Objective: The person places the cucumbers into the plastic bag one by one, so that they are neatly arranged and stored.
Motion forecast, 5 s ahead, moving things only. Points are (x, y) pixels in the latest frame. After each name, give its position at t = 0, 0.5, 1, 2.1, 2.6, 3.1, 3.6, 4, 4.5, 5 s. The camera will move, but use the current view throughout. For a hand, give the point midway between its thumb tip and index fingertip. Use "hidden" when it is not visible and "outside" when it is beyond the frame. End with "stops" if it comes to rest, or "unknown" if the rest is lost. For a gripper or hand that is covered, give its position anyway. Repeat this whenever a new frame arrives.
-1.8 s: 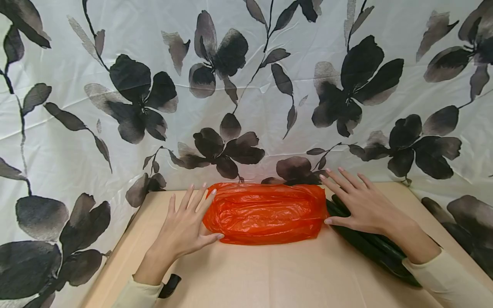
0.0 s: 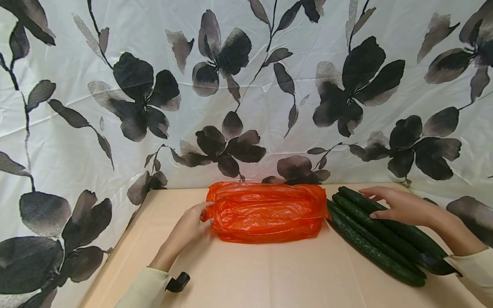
slender dark green cucumber: (400, 223) (400, 223) (400, 223) (400, 223) (398, 221) (399, 221) (393, 212) (381, 205) (366, 198) (347, 193)
right hand: (365, 205) (372, 209) (375, 212) (380, 217) (380, 217) (385, 215) (381, 211) (374, 205) (362, 202) (345, 199)

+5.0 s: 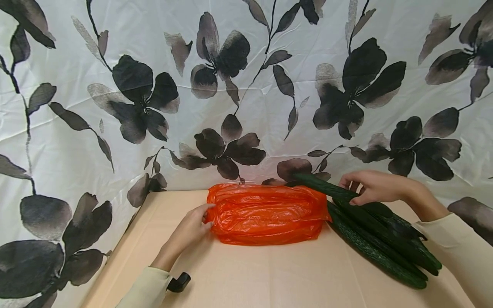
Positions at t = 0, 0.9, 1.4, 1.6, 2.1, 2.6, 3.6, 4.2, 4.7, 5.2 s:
slender dark green cucumber: (346, 194) (313, 190) (294, 190) (285, 190) (273, 195) (270, 207) (265, 222) (262, 227) (264, 232) (264, 232)
right hand: (345, 200) (316, 194) (298, 194) (291, 195) (279, 201) (275, 212) (270, 226) (267, 232) (271, 231) (287, 218)

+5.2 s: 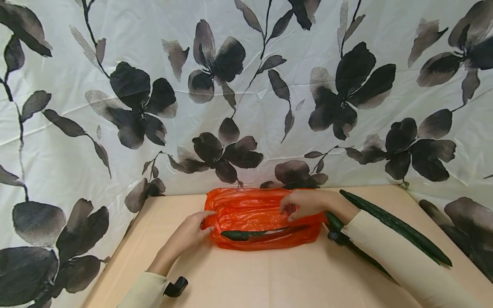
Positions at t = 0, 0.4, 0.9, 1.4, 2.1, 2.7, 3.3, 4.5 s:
right hand: (284, 221) (301, 211) (323, 204) (340, 206) (353, 212) (360, 216) (366, 225) (364, 228)

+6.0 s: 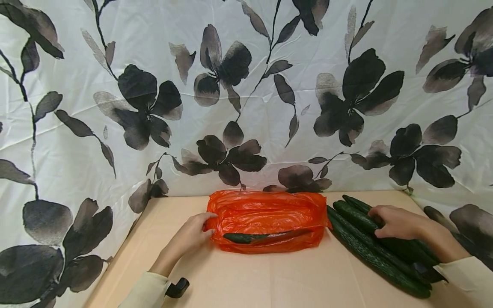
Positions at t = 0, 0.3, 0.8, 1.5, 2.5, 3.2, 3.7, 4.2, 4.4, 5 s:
thick dark green cucumber: (387, 235) (386, 234) (383, 225) (377, 218) (354, 207) (332, 201) (313, 200) (297, 202) (289, 203) (270, 207)
right hand: (372, 226) (372, 226) (368, 220) (360, 212) (338, 204) (318, 200) (301, 201) (288, 204) (282, 204) (266, 208)

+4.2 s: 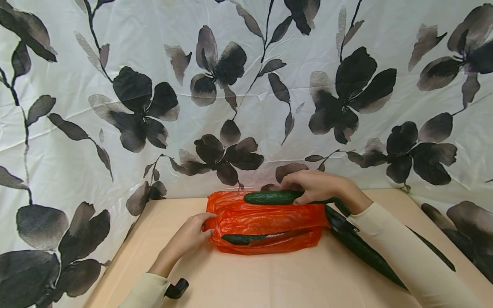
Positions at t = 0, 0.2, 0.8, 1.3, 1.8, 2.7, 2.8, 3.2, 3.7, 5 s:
thick dark green cucumber: (295, 198) (287, 199) (269, 204) (267, 213) (265, 220) (263, 228) stops
right hand: (287, 200) (281, 201) (265, 205) (262, 216) (261, 223) (261, 230) (265, 231) (274, 225) (290, 214) (343, 207)

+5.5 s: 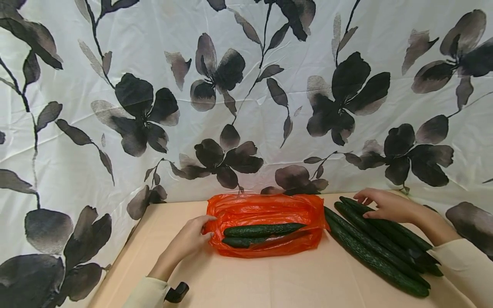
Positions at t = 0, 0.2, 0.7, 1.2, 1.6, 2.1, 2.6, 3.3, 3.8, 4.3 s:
right hand: (358, 208) (363, 212) (368, 215) (371, 219) (374, 219) (375, 219) (375, 219) (374, 220) (374, 218) (377, 228)

